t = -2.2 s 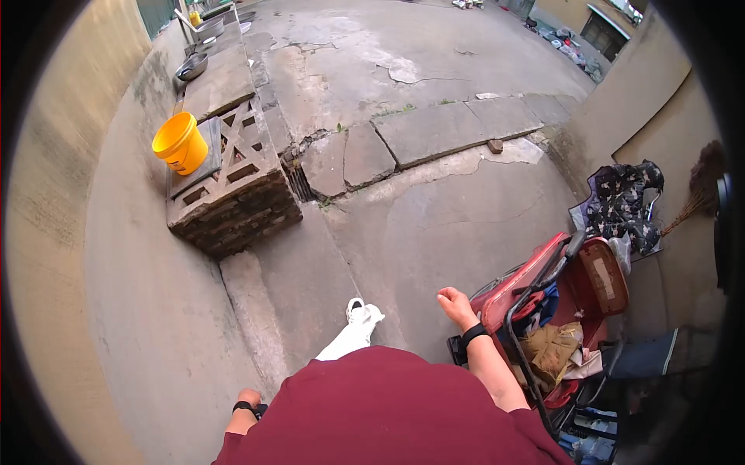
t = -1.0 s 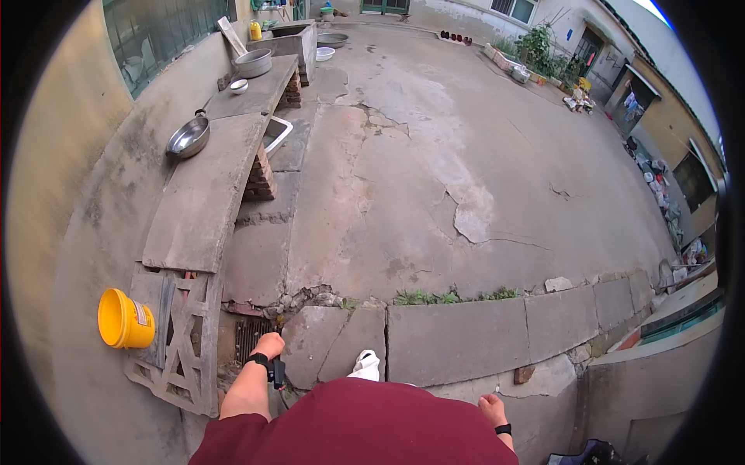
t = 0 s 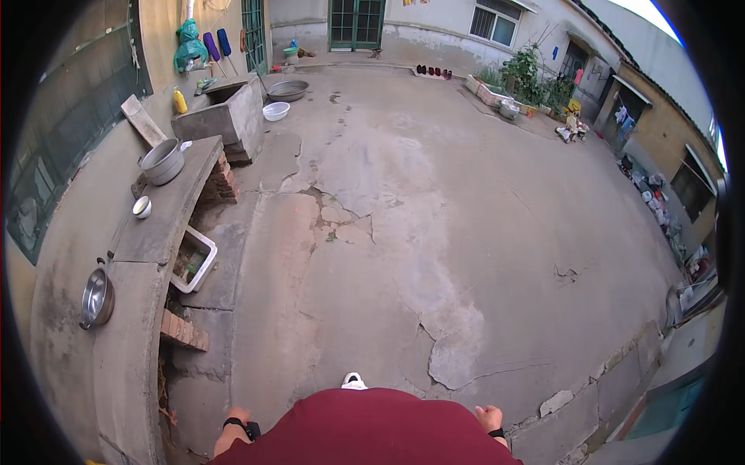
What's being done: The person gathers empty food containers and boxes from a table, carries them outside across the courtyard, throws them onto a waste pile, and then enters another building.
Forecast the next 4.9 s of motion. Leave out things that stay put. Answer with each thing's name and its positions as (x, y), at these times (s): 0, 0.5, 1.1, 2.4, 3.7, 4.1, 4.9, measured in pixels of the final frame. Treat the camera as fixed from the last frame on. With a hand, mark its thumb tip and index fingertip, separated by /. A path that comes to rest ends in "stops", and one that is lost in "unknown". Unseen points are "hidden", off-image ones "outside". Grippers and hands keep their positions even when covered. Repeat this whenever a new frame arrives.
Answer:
left hand: (248, 412)/(245, 420) (328, 206)/(325, 209) (333, 184)/(331, 187) (366, 73)/(364, 75) (349, 54)/(348, 56) (339, 63)/(338, 64) (339, 40)/(338, 41)
right hand: (478, 410)/(482, 418) (487, 290)/(488, 295) (457, 161)/(458, 164) (433, 90)/(434, 91) (394, 63)/(395, 64) (375, 47)/(376, 48) (368, 35)/(368, 35)

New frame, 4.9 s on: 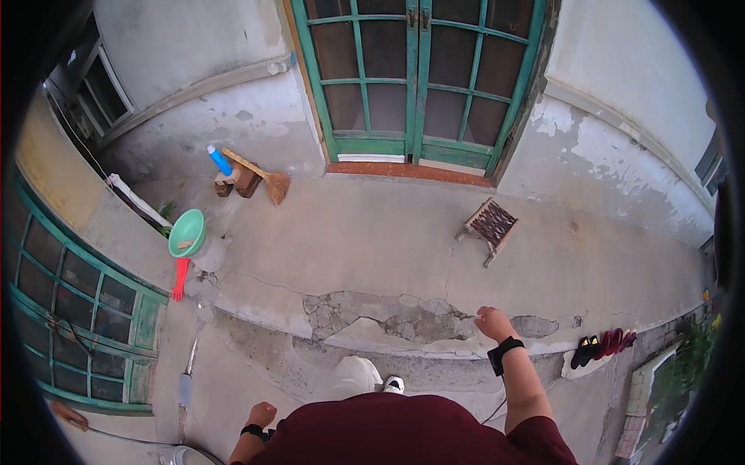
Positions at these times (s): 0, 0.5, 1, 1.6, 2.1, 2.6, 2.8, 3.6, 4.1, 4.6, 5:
green-framed screen door leaf: (361, 70) (361, 70) (361, 70) (361, 70) (347, 59) (246, 90) (236, 98) hidden hidden hidden hidden
left hand: (274, 410)/(272, 413) (283, 311)/(281, 313) (306, 258)/(305, 265) (323, 165)/(321, 171) (330, 149)/(321, 147) (309, 162)/(294, 168) (309, 158)/(299, 161) (357, 68)/(355, 71) (370, 51)/(368, 54) outside outside
right hand: (476, 323)/(480, 317) (427, 69)/(429, 63) (408, 20)/(414, 14) (402, 22)/(410, 22) (394, 35)/(389, 32) (392, 37)/(389, 37) (384, 37)/(382, 37) (399, 19)/(397, 18) (433, 4)/(433, 6) outside outside

